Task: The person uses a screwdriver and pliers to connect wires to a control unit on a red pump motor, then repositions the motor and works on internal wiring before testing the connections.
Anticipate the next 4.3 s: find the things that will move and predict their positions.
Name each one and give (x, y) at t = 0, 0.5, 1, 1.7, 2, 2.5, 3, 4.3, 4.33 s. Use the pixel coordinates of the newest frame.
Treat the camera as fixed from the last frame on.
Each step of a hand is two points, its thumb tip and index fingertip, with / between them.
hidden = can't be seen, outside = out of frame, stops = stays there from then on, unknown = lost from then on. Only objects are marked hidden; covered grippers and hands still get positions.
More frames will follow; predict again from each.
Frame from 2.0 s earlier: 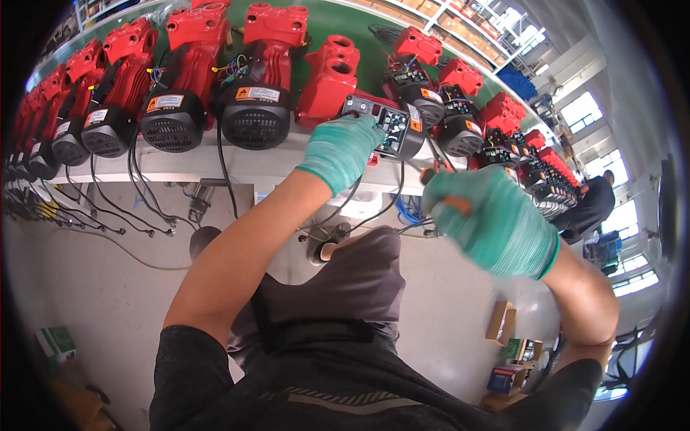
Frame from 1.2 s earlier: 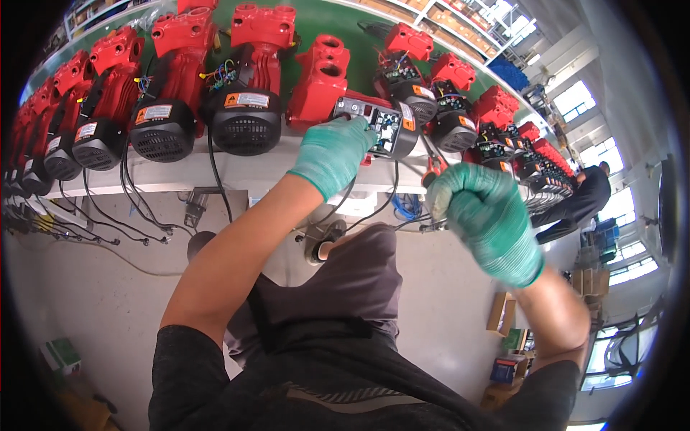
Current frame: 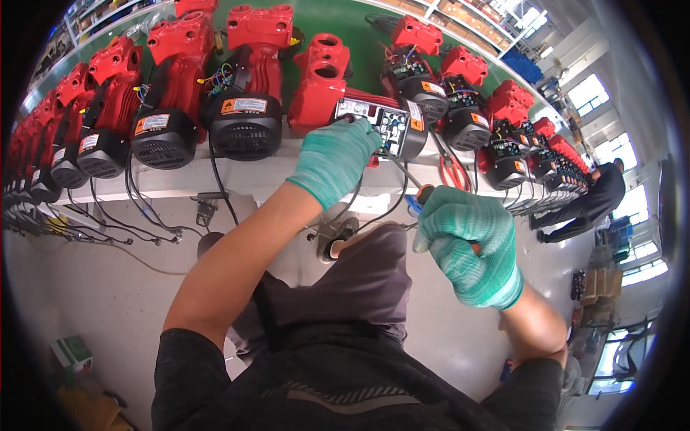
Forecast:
orange-handled screwdriver: (425, 194) (428, 209) (440, 196) (501, 204) (482, 177) (476, 167) (482, 174) stops
left hand: (359, 149)/(367, 142) (361, 150)/(365, 144) (364, 150)/(370, 142) (346, 147)/(349, 139) (353, 149)/(355, 142) (352, 150)/(350, 138) (329, 168)/(329, 146) (346, 151)/(349, 130) (347, 153)/(350, 132)
right hand: (447, 237)/(429, 243) (432, 239)/(418, 225) (442, 230)/(429, 221) (499, 212)/(495, 202) (477, 191)/(474, 183) (477, 191)/(472, 169) (463, 197)/(466, 185) (357, 147)/(360, 146) (358, 146)/(360, 146)

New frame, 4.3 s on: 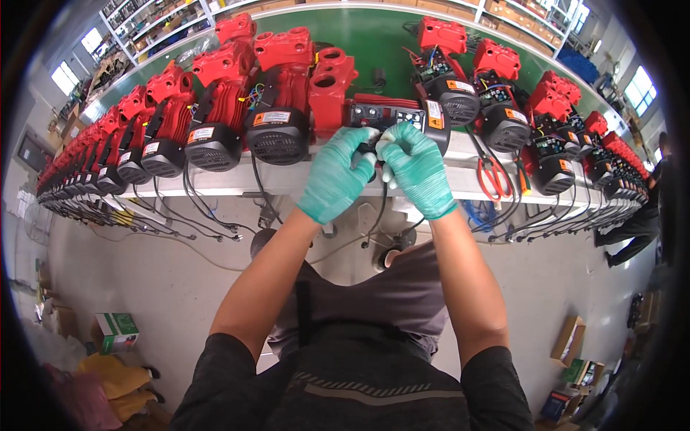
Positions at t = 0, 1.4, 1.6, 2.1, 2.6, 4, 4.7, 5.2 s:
left hand: (371, 155)/(373, 135) (372, 156)/(372, 145) (371, 159)/(375, 143) (368, 157)/(377, 141) (371, 149)/(378, 140) (384, 162)/(384, 152) (374, 154)/(377, 149) (374, 156)/(379, 149)
right hand: (379, 148)/(382, 148) (387, 152)/(389, 140) (369, 153)/(380, 144) (407, 159)/(412, 152) (404, 152)/(391, 145) (394, 156)/(399, 156) (391, 161)/(390, 146) (387, 156)/(389, 155)

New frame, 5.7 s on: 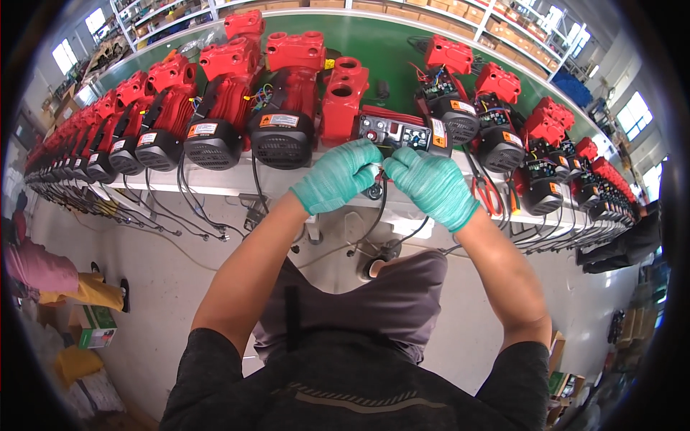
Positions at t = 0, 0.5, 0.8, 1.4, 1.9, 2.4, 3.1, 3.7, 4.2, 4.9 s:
left hand: (374, 169)/(376, 163) (371, 170)/(375, 164) (372, 169)/(375, 163) (370, 169)/(372, 164) (370, 178)/(376, 165) (373, 169)/(374, 159) (377, 168)/(379, 162) (397, 198)/(393, 182) (400, 204)/(404, 185) (382, 188)/(386, 174)
right hand: (404, 173)/(393, 161) (386, 167)/(383, 182) (391, 175)/(391, 163) (390, 173)/(389, 165) (395, 176)/(393, 169) (390, 174)/(390, 170) (399, 168)/(397, 164) (355, 61)/(353, 60) (328, 74)/(331, 73) (426, 75)/(422, 63)

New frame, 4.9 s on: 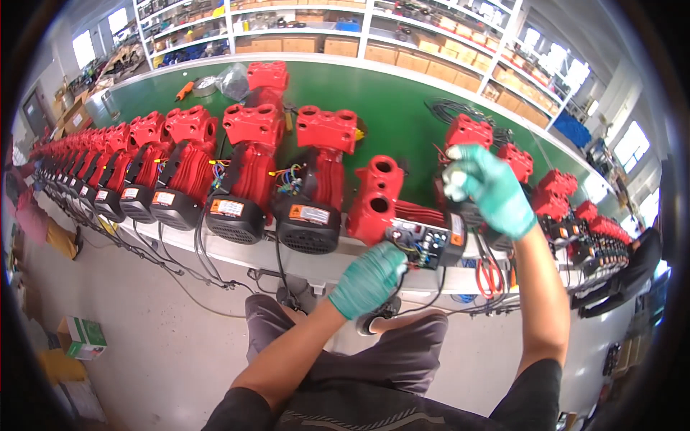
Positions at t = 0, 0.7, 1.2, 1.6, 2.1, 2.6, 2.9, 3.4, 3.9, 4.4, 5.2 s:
small yellow wire cap: (447, 180) (426, 263) (417, 264) (416, 265) (414, 267) stops
right hand: (459, 177)/(456, 163) (424, 268)/(426, 258) (418, 269)/(419, 259) (412, 262)/(415, 261) (409, 269)/(415, 261) (413, 272)/(413, 260) (409, 262)/(413, 266) (413, 269)/(414, 258) (410, 263)/(411, 268) (410, 271)/(413, 262) (411, 274)/(413, 262)

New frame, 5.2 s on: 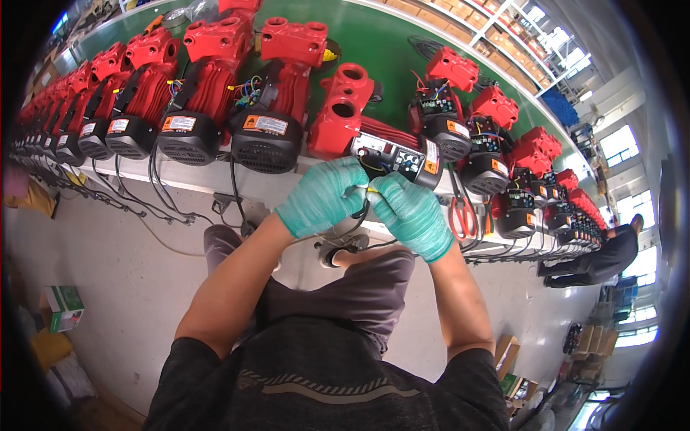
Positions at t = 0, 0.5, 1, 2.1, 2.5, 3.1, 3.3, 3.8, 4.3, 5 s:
red pump motor with black cover: (372, 131) (372, 131) (372, 131) (372, 131) (362, 141) (357, 138) (360, 136) (367, 130) (363, 119) (369, 110)
left hand: (358, 194)/(360, 187) (353, 194)/(358, 187) (351, 193)/(357, 184) (333, 135)/(310, 81) (345, 117)/(335, 62) (344, 102)/(331, 56) (353, 89)/(350, 50) (386, 84)/(380, 57) (388, 78)/(383, 51) (393, 58)/(401, 42)
right hand: (374, 199)/(376, 186) (363, 192)/(371, 194) (361, 185)/(368, 194) (429, 158)/(434, 140) (408, 162)/(418, 133) (374, 205)/(421, 156) (350, 227)/(403, 170) (339, 222)/(398, 179) (336, 196)/(385, 148) (439, 141)/(470, 130)

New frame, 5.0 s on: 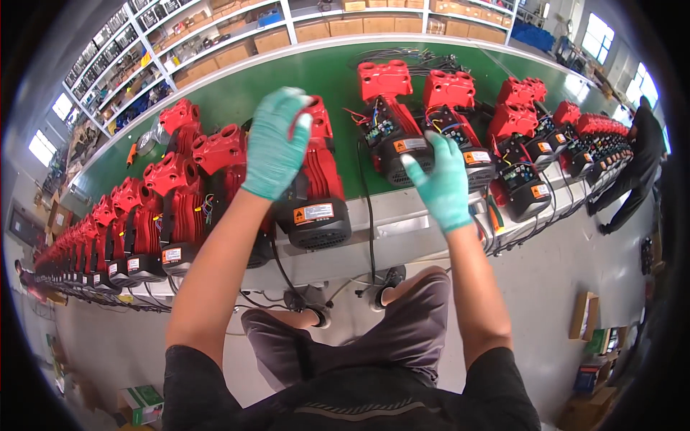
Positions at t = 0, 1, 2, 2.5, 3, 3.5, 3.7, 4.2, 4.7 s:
red pump motor with black cover: (392, 122) (391, 124) (388, 135) (392, 175) (384, 181) (385, 191) (384, 191) (392, 196) (397, 207)
left hand: (305, 116)/(304, 97) (337, 237)/(334, 216) (397, 95)/(380, 68) (395, 122)/(384, 87) (385, 133)/(361, 97) (382, 153)/(345, 119) (365, 143)/(349, 124) (347, 128)/(347, 122) (353, 173)/(336, 147)
right hand: (398, 165)/(426, 135) (375, 156)/(408, 129) (391, 177)/(409, 152) (439, 191)/(444, 172) (416, 208)/(453, 175) (442, 195)/(459, 175) (442, 201)/(460, 184) (453, 196)/(458, 181) (464, 189)/(457, 175)

